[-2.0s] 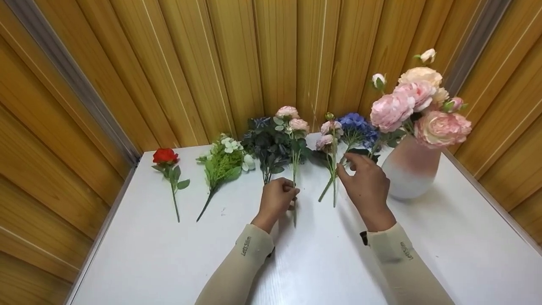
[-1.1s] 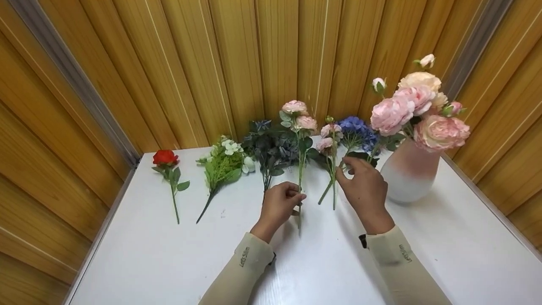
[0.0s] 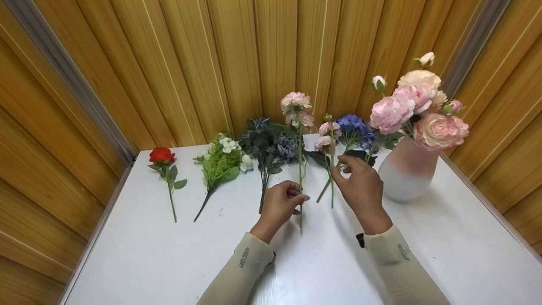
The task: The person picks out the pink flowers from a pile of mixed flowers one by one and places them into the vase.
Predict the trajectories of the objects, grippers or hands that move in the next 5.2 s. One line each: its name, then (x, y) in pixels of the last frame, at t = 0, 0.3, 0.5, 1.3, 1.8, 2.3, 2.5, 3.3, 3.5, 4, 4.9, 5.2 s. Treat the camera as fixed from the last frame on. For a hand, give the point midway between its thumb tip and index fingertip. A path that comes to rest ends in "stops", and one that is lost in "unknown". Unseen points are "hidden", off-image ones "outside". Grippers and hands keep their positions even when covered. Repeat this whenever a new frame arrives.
pink and cream peony stem: (300, 134) (303, 133) (307, 134) (317, 137) (322, 138) (326, 140) (328, 141) (333, 144) (333, 144) (333, 146) (363, 137) (380, 129)
left hand: (311, 197) (313, 199) (314, 200) (321, 205) (324, 207) (326, 209) (326, 210) (328, 212) (327, 212) (328, 211) (325, 204) (325, 204)
right hand: (340, 166) (337, 166) (334, 166) (331, 165) (330, 160) (330, 160) (329, 161) (331, 166) (329, 168) (329, 171) (360, 157) (378, 142)

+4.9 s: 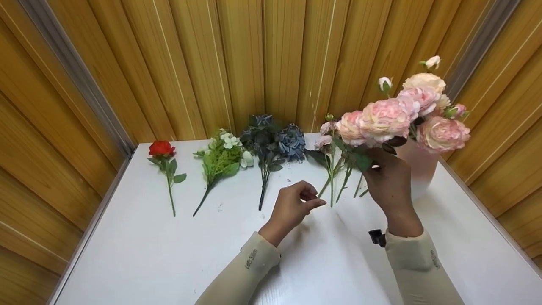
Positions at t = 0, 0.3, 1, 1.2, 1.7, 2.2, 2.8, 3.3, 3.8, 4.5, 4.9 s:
pink and cream peony stem: (367, 137) (384, 130) (416, 110) (419, 110) (420, 114) (398, 116) (374, 119) (373, 119) (375, 121) (375, 121) (381, 114)
right hand: (363, 157) (381, 142) (418, 111) (424, 109) (427, 110) unknown

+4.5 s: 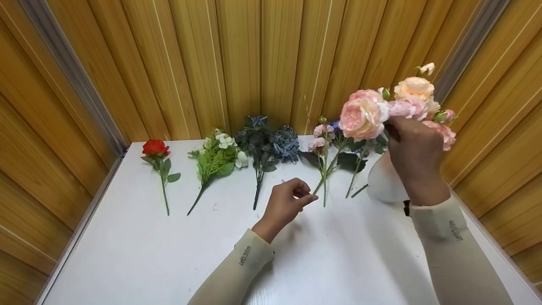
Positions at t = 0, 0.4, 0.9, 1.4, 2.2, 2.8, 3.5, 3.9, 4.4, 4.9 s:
pink and cream peony stem: (369, 123) (375, 117) (379, 115) (380, 116) (392, 112) (392, 116) stops
right hand: (392, 121) (396, 115) (398, 116) (398, 115) (403, 114) (402, 116) stops

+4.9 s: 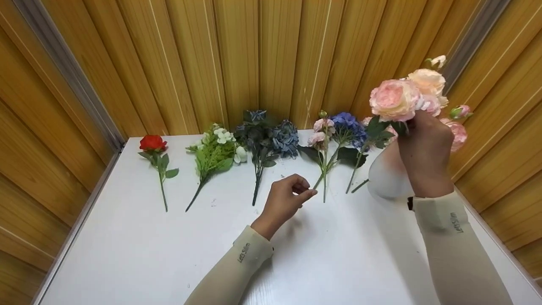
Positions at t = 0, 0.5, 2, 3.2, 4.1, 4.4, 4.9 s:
pink and cream peony stem: (395, 111) (389, 111) (399, 117) (400, 114) (399, 116) (401, 116) (401, 120)
right hand: (406, 114) (403, 113) (407, 117) (409, 114) (408, 116) (410, 117) (411, 126)

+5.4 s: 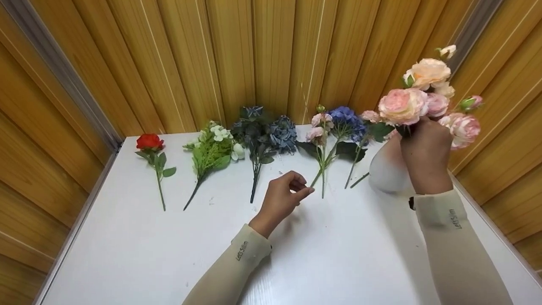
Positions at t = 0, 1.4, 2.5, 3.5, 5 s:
light pink peony stem with bud: (322, 141) (322, 141) (323, 139) (322, 140) (324, 125)
left hand: (315, 190) (323, 185) (329, 187) (327, 191) (335, 198)
right hand: (411, 120) (369, 146) (360, 144) (360, 147) (352, 142)

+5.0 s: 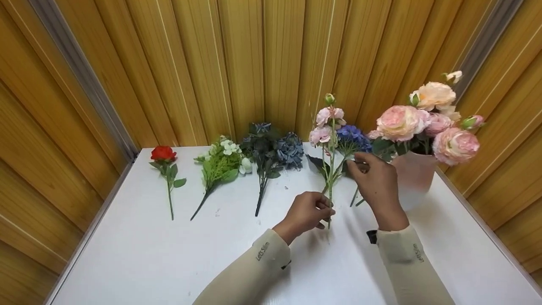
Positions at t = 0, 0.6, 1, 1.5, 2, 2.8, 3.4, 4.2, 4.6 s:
light pink peony stem with bud: (329, 142) (329, 141) (330, 142) (331, 145) (335, 146) (385, 122) (416, 113) (434, 98) (436, 97)
left hand: (338, 214) (335, 217) (334, 217) (332, 220) (332, 219) (331, 218) (329, 217) (327, 213) (326, 210)
right hand: (356, 160) (344, 157) (342, 156) (338, 166) (340, 168) (387, 143) (426, 135) (448, 116) (449, 115)

